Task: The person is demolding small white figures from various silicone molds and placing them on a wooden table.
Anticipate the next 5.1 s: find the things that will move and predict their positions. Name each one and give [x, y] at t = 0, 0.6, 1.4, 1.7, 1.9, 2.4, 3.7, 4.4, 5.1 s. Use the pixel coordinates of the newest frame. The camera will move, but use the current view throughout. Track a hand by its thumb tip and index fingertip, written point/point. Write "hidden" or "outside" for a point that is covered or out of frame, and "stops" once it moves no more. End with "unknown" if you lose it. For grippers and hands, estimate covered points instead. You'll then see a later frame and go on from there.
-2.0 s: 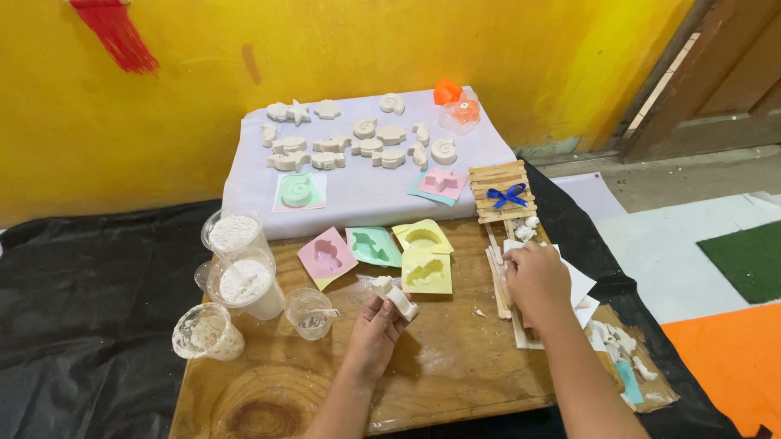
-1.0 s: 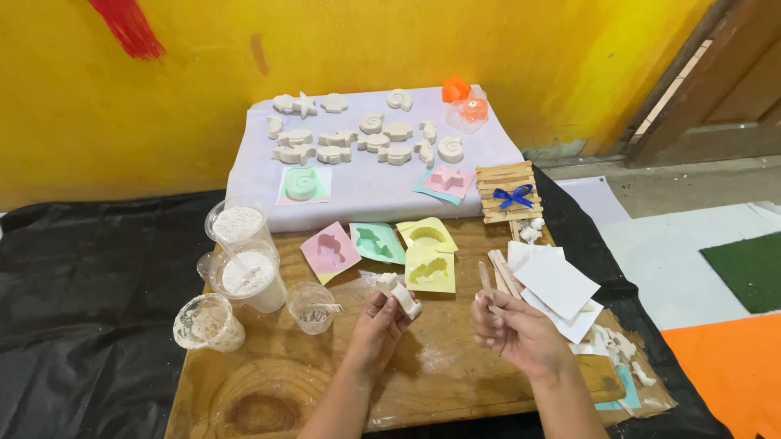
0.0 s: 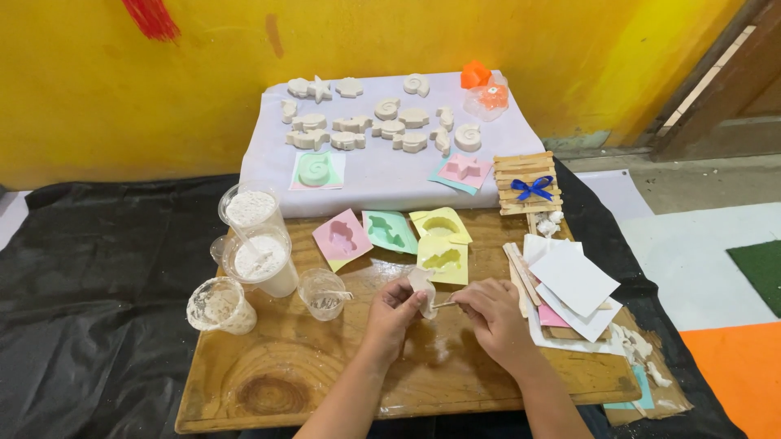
left hand: [426, 294]/[423, 290] [431, 295]/[428, 294] [423, 310]/[437, 296] [429, 309]/[439, 290] [432, 305]/[436, 291] [436, 298]/[429, 290] [430, 287]/[420, 280] [419, 297]/[428, 280] [424, 311]/[436, 287]
right hand: [467, 306]/[452, 306] [467, 305]/[448, 304] [460, 304]/[461, 318] [461, 304]/[461, 314] [459, 301]/[461, 312] [437, 314]/[450, 304] [437, 302]/[445, 296] [529, 301]/[519, 319] [441, 322]/[439, 305]

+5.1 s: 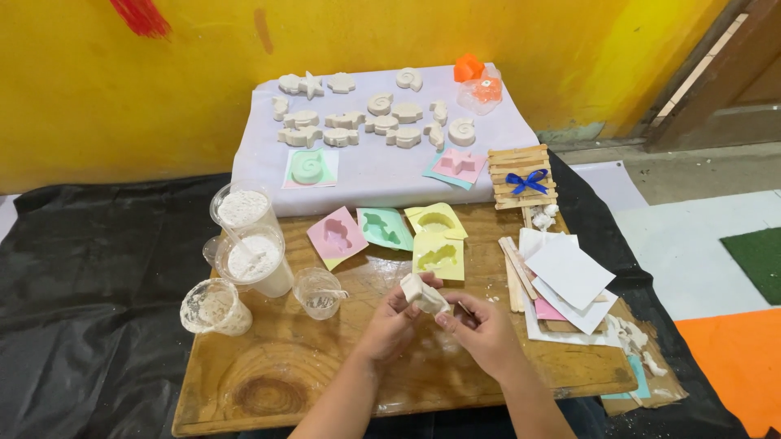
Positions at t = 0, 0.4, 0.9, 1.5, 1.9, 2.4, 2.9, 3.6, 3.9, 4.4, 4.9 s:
small wooden craft stick: hidden hidden hidden [499, 301] [521, 303] [480, 293] [450, 297] [447, 301] [446, 304] [448, 305] [452, 308]
left hand: [421, 307]/[433, 283] [432, 298]/[441, 281] [429, 296]/[434, 283] [427, 291]/[432, 279] [417, 288]/[425, 271] stops
right hand: [438, 317]/[437, 301] [449, 304]/[447, 287] [453, 305]/[450, 285] [488, 300]/[482, 298] [509, 294]/[513, 299] [476, 300]/[468, 302] [460, 308]/[447, 292] [454, 312]/[449, 306] stops

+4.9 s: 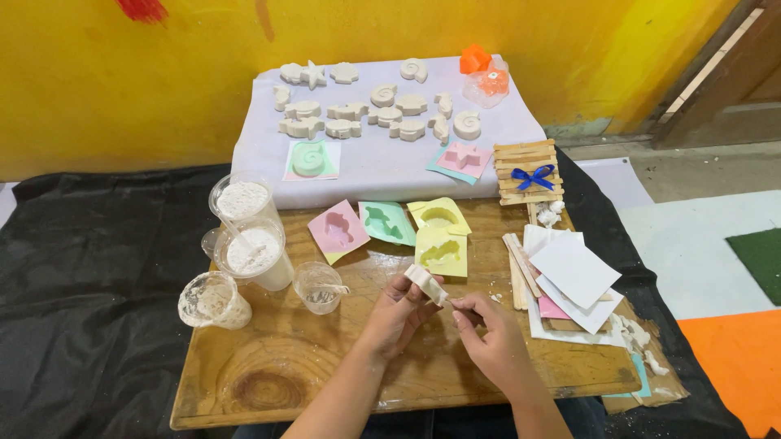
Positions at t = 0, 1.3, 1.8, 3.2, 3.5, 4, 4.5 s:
small wooden craft stick: [454, 306] [454, 294] [452, 300] [459, 320] [455, 322] [463, 336] [524, 314]
right hand: [457, 316]/[451, 309] [472, 288]/[464, 297] [453, 292]/[454, 292] [448, 316]/[449, 312] [445, 315]/[443, 314] [449, 317]/[448, 309] [507, 295]/[511, 307]

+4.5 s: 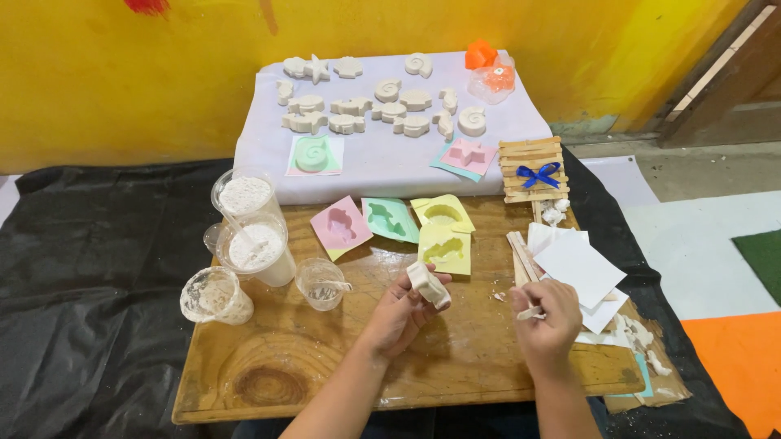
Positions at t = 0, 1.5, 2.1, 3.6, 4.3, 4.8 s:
white plaster seahorse figure: [428, 285] [499, 279] [499, 281] [463, 280] [463, 278] [484, 275]
small wooden craft stick: [530, 313] [525, 291] [547, 285] hidden [495, 281] [506, 287]
left hand: [419, 287]/[433, 270] [478, 304]/[478, 270] [503, 298]/[496, 271] [468, 290]/[465, 278] [480, 296]/[474, 280] [497, 295]/[479, 272]
right hand: [513, 294]/[516, 307] [506, 288]/[504, 273] [494, 289]/[496, 274] [470, 297]/[483, 282] [510, 291]/[498, 288] [524, 293]/[514, 287]

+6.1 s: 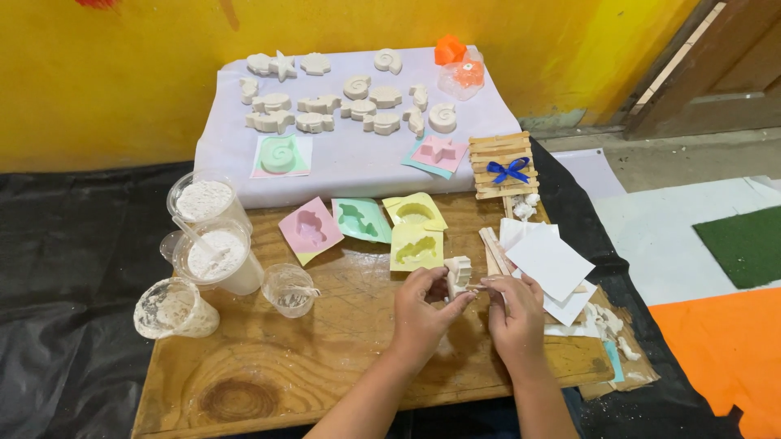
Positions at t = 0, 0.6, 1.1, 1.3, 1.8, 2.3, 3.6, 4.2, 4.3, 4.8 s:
left hand: [474, 296]/[453, 271] [474, 298]/[454, 275] [471, 298]/[450, 276] [468, 296]/[448, 273] [470, 299]/[445, 273] [468, 299]/[444, 274] [450, 301]/[470, 293] stops

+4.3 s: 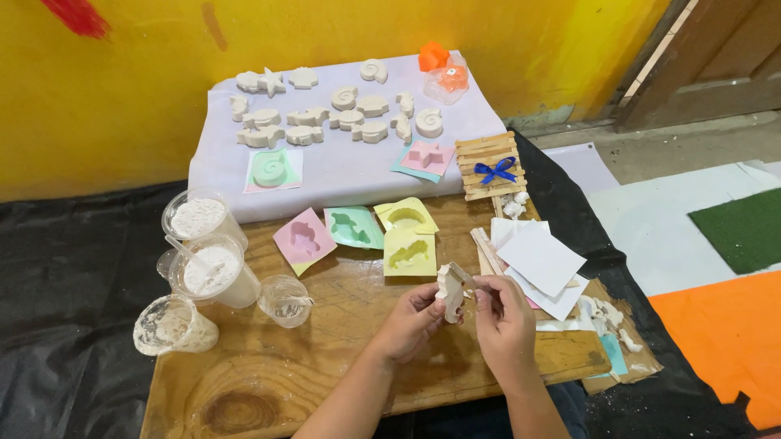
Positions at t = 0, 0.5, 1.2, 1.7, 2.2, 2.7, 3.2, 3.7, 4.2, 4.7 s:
small wooden craft stick: [464, 277] [465, 277] [474, 279] [474, 304] [478, 305] [475, 301] [470, 287] [473, 282] [470, 284] [471, 300]
right hand: [480, 291]/[475, 281] [480, 295]/[476, 285] [488, 297]/[484, 288] [486, 308]/[481, 308] [486, 308]/[480, 308] [485, 305]/[477, 306] [482, 298]/[475, 288] [486, 298]/[481, 287] [482, 301]/[475, 289] [484, 309]/[475, 305]

